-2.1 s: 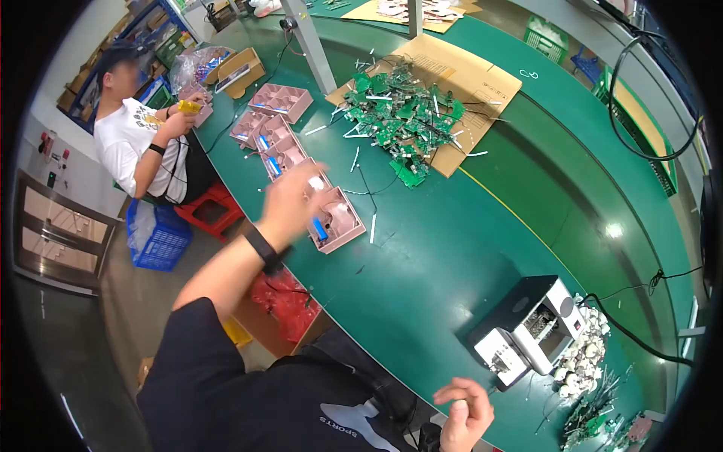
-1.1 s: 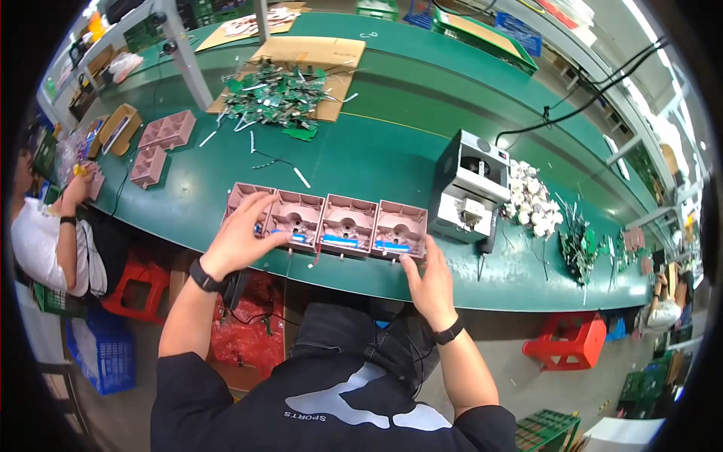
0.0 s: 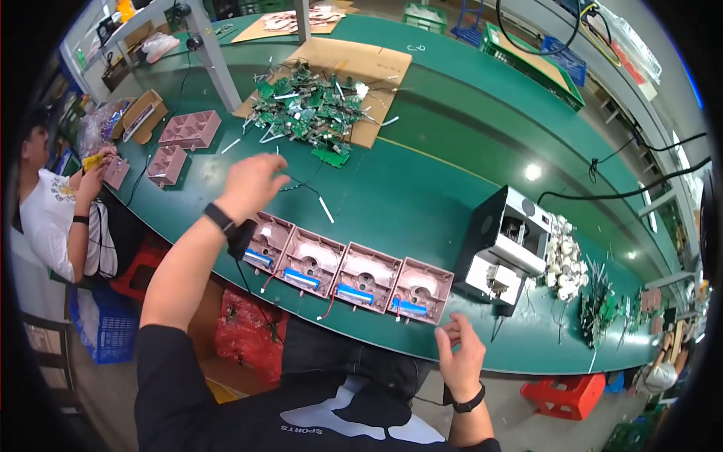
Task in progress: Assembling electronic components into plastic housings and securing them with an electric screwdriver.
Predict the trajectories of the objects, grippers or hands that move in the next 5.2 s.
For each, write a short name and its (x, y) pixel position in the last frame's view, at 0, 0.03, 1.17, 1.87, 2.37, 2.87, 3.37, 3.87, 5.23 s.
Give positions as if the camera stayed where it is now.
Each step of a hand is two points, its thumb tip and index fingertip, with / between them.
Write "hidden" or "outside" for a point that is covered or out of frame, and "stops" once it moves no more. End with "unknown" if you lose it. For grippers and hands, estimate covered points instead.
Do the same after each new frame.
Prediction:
pink plastic housing with blue battery: (420, 292) (420, 292) (420, 292) (420, 292) (420, 292) (420, 292) (433, 294) (434, 297) (424, 314)
green circuit board with antenna wire: hidden hidden (154, 262) (327, 314) (412, 358) (510, 361) (501, 362) (492, 366) (384, 361)
left hand: (282, 179)/(279, 163) (287, 177)/(285, 162) (151, 286)/(153, 279) (292, 305)/(299, 298) (378, 364)/(389, 356) (416, 303)/(434, 256) (415, 316)/(447, 263) (411, 324)/(442, 257) (394, 342)/(421, 327)
right hand: (440, 334)/(454, 318) (439, 335)/(452, 319) (437, 362)/(435, 354) (391, 334)/(393, 313) (394, 373)/(398, 336) (471, 359)/(500, 334) (472, 345)/(502, 330) (468, 348)/(494, 337) (407, 341)/(403, 338)

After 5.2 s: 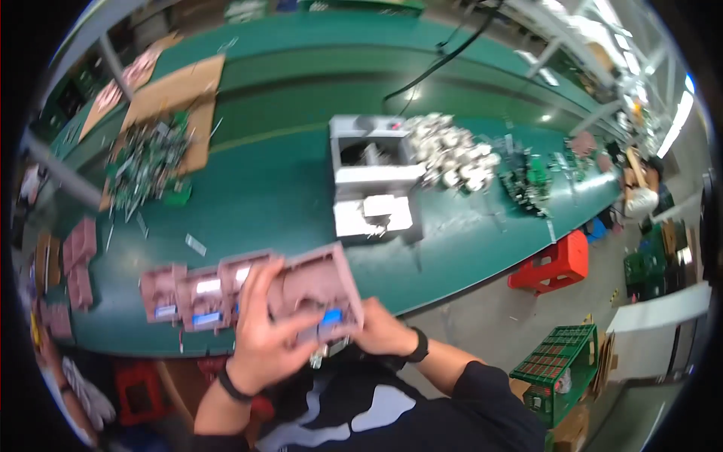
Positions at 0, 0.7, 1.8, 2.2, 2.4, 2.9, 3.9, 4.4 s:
pink plastic housing with blue battery: (316, 294) (327, 279) (327, 270) (328, 271) (318, 271) stops
green circuit board with antenna wire: (321, 354) (332, 322) (331, 313) stops
green circuit board with antenna wire: (175, 194) (175, 194) (175, 194) (175, 194) (175, 194) (175, 194) (183, 198) (293, 317)
left hand: (309, 334)/(318, 309) (321, 314)/(325, 294) (321, 307)/(324, 289) (326, 305)/(326, 279) (311, 320)/(312, 288) (186, 317)/(168, 298) (180, 223)/(180, 209) (291, 335)/(284, 307)
right hand: (332, 323)/(328, 321) (366, 316)/(376, 316) (380, 247)/(368, 222) (446, 330)/(433, 316) (424, 322)/(418, 311) (368, 270)/(367, 254) (356, 297)/(351, 280) (316, 303)/(316, 259)

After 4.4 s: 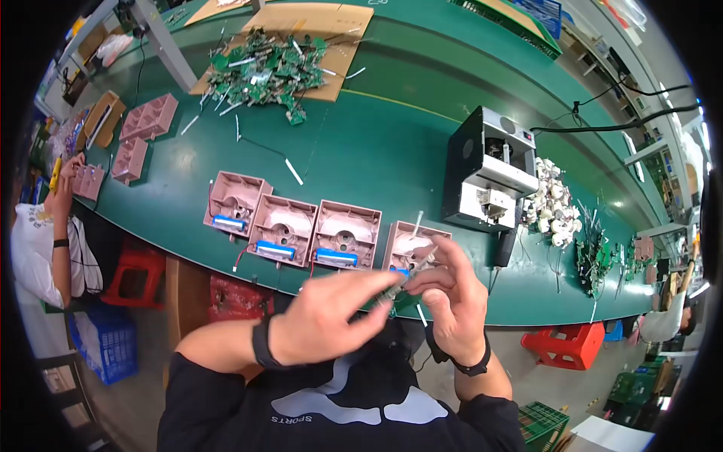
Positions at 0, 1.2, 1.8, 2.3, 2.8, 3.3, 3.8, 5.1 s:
pink plastic housing with blue battery: (413, 249) (413, 249) (413, 249) (413, 249) (413, 249) (413, 249) (413, 249) (445, 265)
pink plastic housing with blue battery: (346, 237) (357, 247) (346, 242) (353, 246) (360, 246) (349, 267) (339, 279) (394, 259)
green circuit board with antenna wire: (395, 290) (381, 334) (346, 331) (337, 324) (331, 329) (361, 339) (333, 354) (366, 314)
left hand: (383, 306)/(391, 278) (334, 273)/(370, 219) (333, 286)/(339, 255) (330, 292)/(347, 263) (330, 293)/(352, 266) (319, 308)/(340, 287) (313, 317)/(333, 297) (370, 290)/(383, 271)
right hand: (416, 286)/(437, 246) (403, 308)/(396, 303) (351, 329)/(361, 318) (343, 325)/(356, 312) (331, 333)/(344, 317) (374, 341)/(383, 328) (348, 321)/(345, 303) (462, 283)/(468, 273)

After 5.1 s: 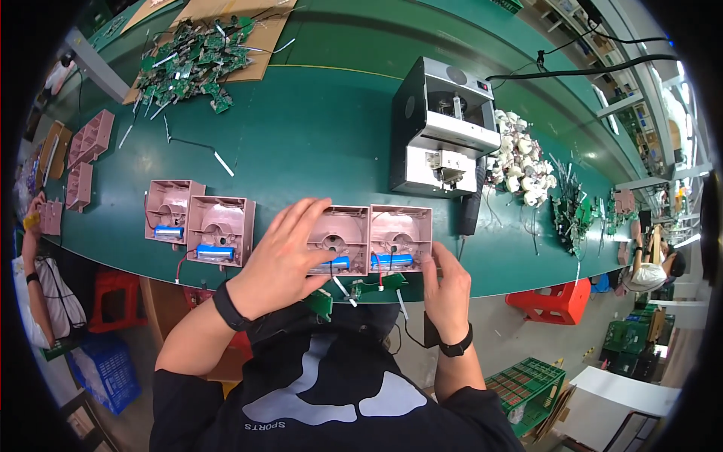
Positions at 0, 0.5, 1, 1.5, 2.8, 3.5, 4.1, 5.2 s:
pink plastic housing with blue battery: (401, 238) (420, 228) stops
pink plastic housing with blue battery: (339, 240) (364, 227) (364, 228) (364, 227) (356, 229) stops
pink plastic housing with blue battery: (219, 231) (219, 231) (219, 231) (219, 231) (230, 230) (285, 221) (291, 225) (292, 223)
pink plastic housing with blue battery: (172, 211) (172, 211) (172, 211) (172, 211) (171, 210) (211, 212) (194, 209) (194, 209)
green circuit board with antenna wire: (320, 303) (354, 288) (352, 292) (342, 287) stops
green circuit board with antenna wire: hidden hidden hidden hidden (211, 80) (288, 75) (339, 283) (288, 310)
left hand: (321, 276)/(331, 253) (345, 263)/(352, 239) (342, 265)/(349, 242) (342, 264)/(347, 244) (204, 234)/(197, 225) (255, 226)/(250, 214) (278, 249)/(270, 191) (275, 250)/(290, 189)
right hand: (425, 255)/(431, 242) (454, 245)/(457, 237) (354, 303)/(358, 302) (345, 310)/(357, 316) (222, 119)/(218, 96) (290, 68)/(306, 73) (381, 296)/(376, 275) (312, 327)/(310, 311)

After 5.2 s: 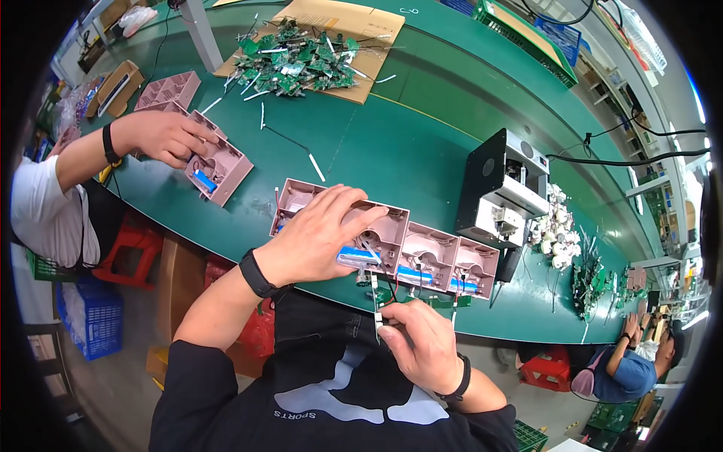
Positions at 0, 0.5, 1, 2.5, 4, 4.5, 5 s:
pink plastic housing with blue battery: (374, 237) (377, 235) (358, 233) (347, 261) (375, 236) stops
green circuit board with antenna wire: (376, 305) (367, 295) (356, 319) hidden (336, 276) (348, 288) (353, 278)
left hand: (346, 257)/(383, 208) (338, 252)/(384, 213) (320, 269)/(357, 250) (319, 297)/(343, 282) (343, 262)/(364, 246) (347, 262)/(362, 246) (349, 266)/(360, 248)
right hand: (378, 328)/(384, 313) (374, 308)/(377, 294) (373, 330)/(370, 312) (360, 319)/(365, 318) (357, 303)/(373, 302) (363, 279)/(371, 266) (369, 301)/(380, 285)

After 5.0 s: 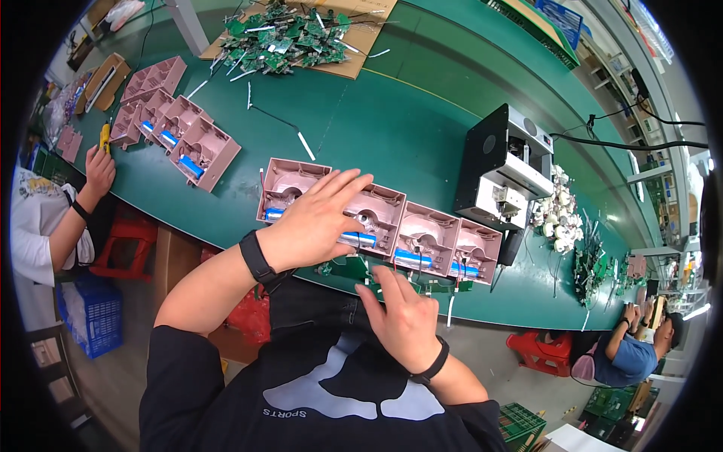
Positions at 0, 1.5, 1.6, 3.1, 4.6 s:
left hand: (344, 251)/(356, 232) (336, 245)/(362, 226) (336, 244)/(363, 223) (249, 5)/(258, 3) (353, 327)/(360, 318)
right hand: (365, 288)/(377, 271) (335, 335)/(338, 310) (336, 336)/(338, 310) (379, 341)/(396, 336) (380, 308)/(385, 277)

